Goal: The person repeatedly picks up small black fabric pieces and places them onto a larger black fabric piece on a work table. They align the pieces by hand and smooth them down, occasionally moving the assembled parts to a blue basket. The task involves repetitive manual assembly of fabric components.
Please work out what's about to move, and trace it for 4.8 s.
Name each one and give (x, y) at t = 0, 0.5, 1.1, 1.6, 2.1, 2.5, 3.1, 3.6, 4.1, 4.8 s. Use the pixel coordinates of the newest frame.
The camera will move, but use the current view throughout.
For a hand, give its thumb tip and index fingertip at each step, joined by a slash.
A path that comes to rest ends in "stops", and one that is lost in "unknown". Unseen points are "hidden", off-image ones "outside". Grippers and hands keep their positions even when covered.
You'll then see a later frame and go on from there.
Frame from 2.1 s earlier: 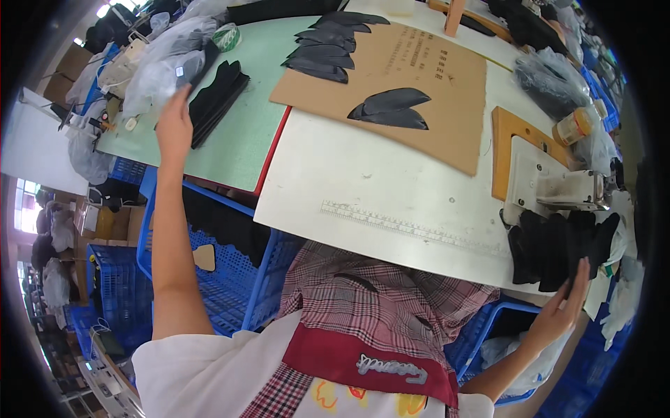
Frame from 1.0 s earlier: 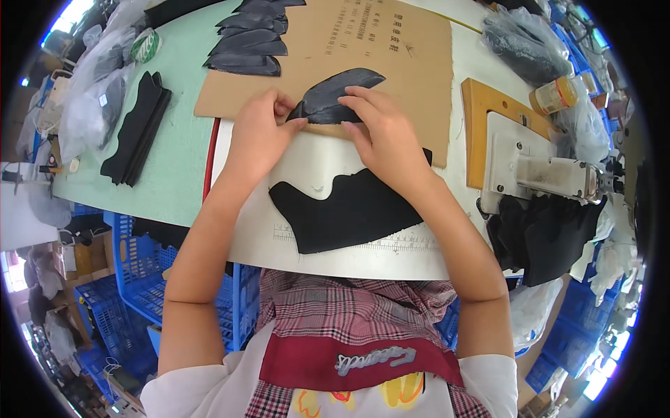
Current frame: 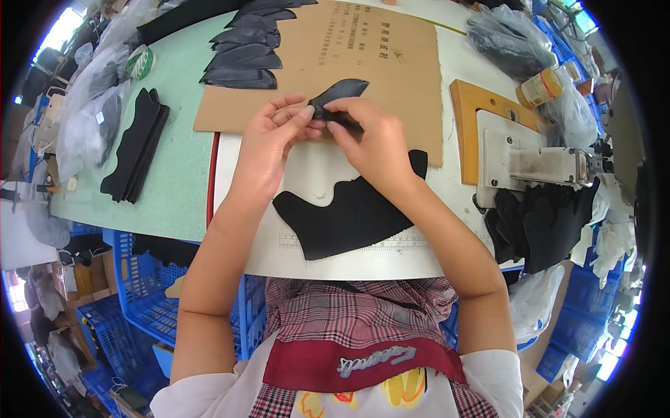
small black half-moon fabric piece: (337, 97) (354, 102) (352, 106) (357, 111) (467, 92) (473, 96) (453, 166) (413, 208) (364, 235) (359, 220)
small black half-moon fabric piece: (340, 120) (366, 123) (366, 132) (369, 134) (412, 40) (357, 62) (363, 64) stops
left hand: (312, 112)/(304, 99) (354, 119)/(353, 115) (356, 129)/(351, 128) (345, 137)/(342, 137) (373, 27)/(390, 36) (316, 85)/(309, 76) (331, 257)/(338, 214) (360, 219)/(364, 214) (312, 256)/(303, 246) (316, 233)/(307, 232)
right hand: (335, 126)/(333, 110) (373, 123)/(366, 111) (374, 131)/(372, 119) (389, 125)/(380, 123) (493, 99)/(483, 99) (486, 93)/(491, 87) (465, 162)/(469, 137) (450, 205)/(455, 181) (413, 223)/(413, 203) (396, 210)/(399, 193)

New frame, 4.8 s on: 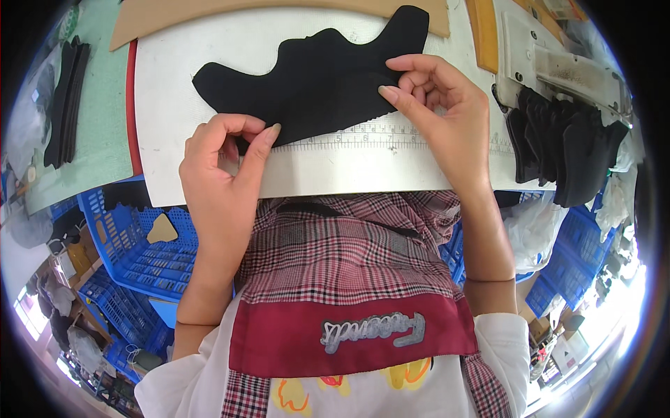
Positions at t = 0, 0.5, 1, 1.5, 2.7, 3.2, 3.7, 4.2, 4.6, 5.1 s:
large black contoured fabric piece: (319, 78) (319, 78) (319, 78) (319, 78) (368, 182) (66, 87) (62, 93) stops
large black contoured fabric piece: hidden hidden hidden hidden (590, 151) (576, 171) (354, 77) (343, 49) stops
small black half-moon fabric piece: outside outside outside outside outside outside outside outside (410, 53) (366, 83)
left hand: (271, 133)/(258, 133) (272, 136)/(259, 135) (270, 134)/(259, 135) (269, 138)/(251, 107) (283, 194)/(315, 154) (66, 123)/(62, 101) (292, 147)/(286, 97) (311, 129)/(288, 41) (342, 93)/(345, 80) (288, 102)/(279, 92)
right hand: (386, 94)/(390, 70) (384, 96)/(389, 72) (384, 96)/(389, 72) (384, 101)/(390, 74) (546, 185)/(573, 167) (526, 205)/(548, 171) outside outside (450, 44)/(434, 3) (424, 58)/(420, 45)

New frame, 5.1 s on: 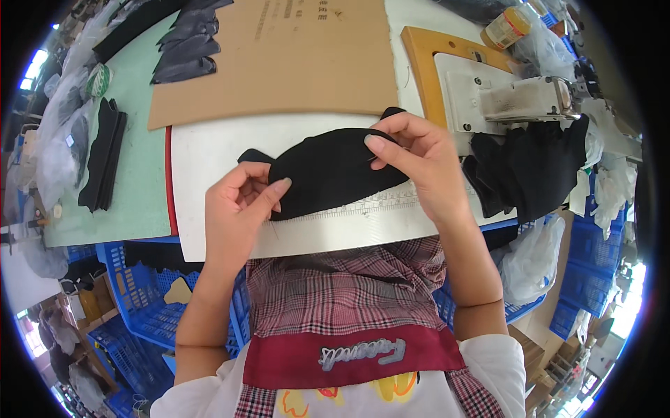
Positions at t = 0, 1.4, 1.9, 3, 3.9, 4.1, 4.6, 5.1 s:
large black contoured fabric piece: (314, 146) (314, 146) (314, 146) (336, 164) (77, 89) (104, 142) (100, 154) (100, 154)
large black contoured fabric piece: hidden hidden hidden hidden (553, 195) (363, 183) (334, 186) (334, 186)
small black half-moon fabric piece: (330, 170) (333, 189) (334, 189) hidden hidden hidden hidden hidden
left hand: (285, 185)/(279, 178) (289, 205)/(278, 173) (288, 204)/(277, 172) (324, 264)/(290, 191) (67, 140)/(65, 113) (90, 156)/(89, 139) (203, 87)/(195, 56) (203, 75)/(204, 59)
right hand: (372, 142)/(371, 130) (380, 173)/(383, 158) (379, 174)/(383, 160) (311, 244)/(317, 195) (541, 221)/(555, 195) (358, 230)/(344, 193) outside outside

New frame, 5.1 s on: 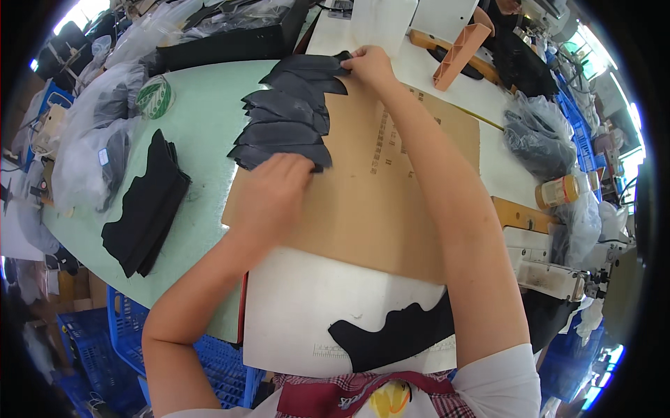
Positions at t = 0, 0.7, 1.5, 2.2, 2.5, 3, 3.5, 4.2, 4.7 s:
bunch of overlapping glossy black pieces: (288, 113) (393, 161) (403, 183) stops
small black half-moon fabric piece: hidden hidden hidden hidden hidden (414, 212) (511, 181) (441, 232) (467, 185)
small black half-moon fabric piece: hidden hidden hidden hidden hidden hidden (508, 187) (446, 250) (432, 227)
left hand: (300, 177)/(307, 161) (453, 236)/(460, 227) (367, 267)/(371, 232) (369, 268)/(378, 234) (367, 267)/(378, 234) (384, 276)/(393, 237) (380, 269)/(392, 235) (437, 232)/(426, 234) (398, 214)/(389, 217)
right hand: (342, 64)/(352, 62) (417, 76)/(418, 69) (411, 254)/(412, 248) (406, 254)/(407, 253) (402, 248)/(401, 248) (413, 224)/(412, 221) (543, 172)/(535, 168) (459, 228)/(446, 224) (506, 195)/(494, 190)

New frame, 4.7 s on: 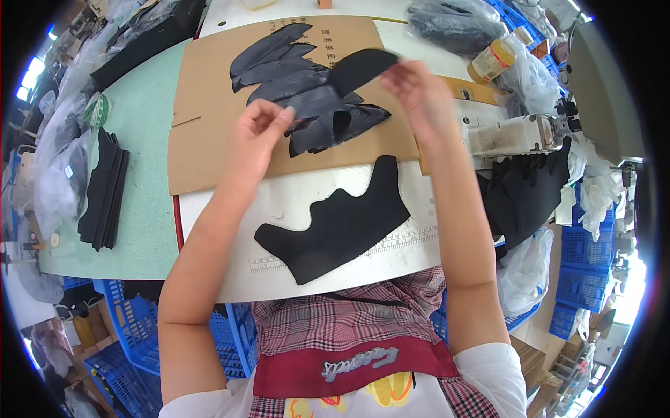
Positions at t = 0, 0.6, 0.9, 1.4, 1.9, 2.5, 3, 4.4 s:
small black half-moon fabric piece: (359, 68) (411, 80) (388, 106) (356, 221) (349, 239) (342, 241) (336, 236) (338, 237)
small black half-moon fabric piece: (316, 104) (290, 123) stops
left hand: (290, 111)/(286, 118) (253, 132)/(246, 130) (280, 136)/(271, 113) (322, 237)/(316, 239) (308, 249)/(302, 245) (306, 266)/(298, 261) (304, 255)/(291, 236) (303, 257)/(291, 232)
right hand: (406, 62)/(393, 63) (458, 86)/(443, 81) (448, 107)/(429, 103) (398, 190)/(383, 171) (394, 227)/(394, 215) (384, 225)/(386, 215) (376, 219)/(379, 206) (376, 222)/(383, 209)

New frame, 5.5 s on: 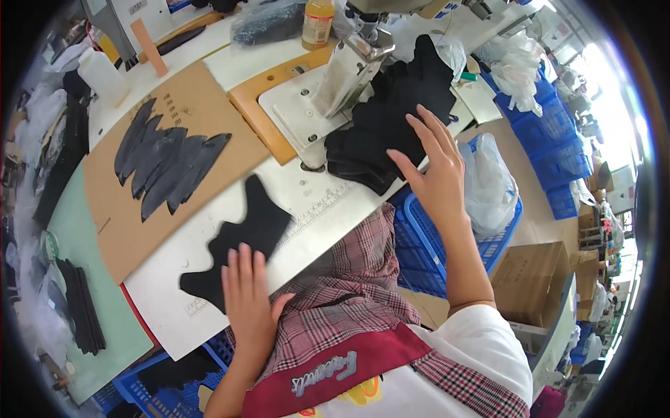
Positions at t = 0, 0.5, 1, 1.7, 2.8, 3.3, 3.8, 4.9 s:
large black contoured fabric piece: (241, 246) (30, 283) (78, 306) stops
large black contoured fabric piece: (408, 99) (396, 151) (241, 265) (232, 241) stops
small black half-moon fabric piece: (162, 188) (162, 188) (162, 188) (153, 190) (262, 219) (247, 248) (251, 252) (248, 254)
left hand: (285, 294)/(255, 259) (49, 316)/(37, 302) (116, 263)/(105, 258) (153, 194)/(145, 193) (245, 265)/(257, 253) (230, 277)/(224, 276) (234, 285)/(229, 290) (233, 282)/(217, 273)
right hand: (396, 153)/(409, 122) (401, 180)/(387, 146) (217, 252)/(203, 221) (162, 207)/(156, 186) (266, 219)/(260, 198) (274, 225)/(273, 213) stops

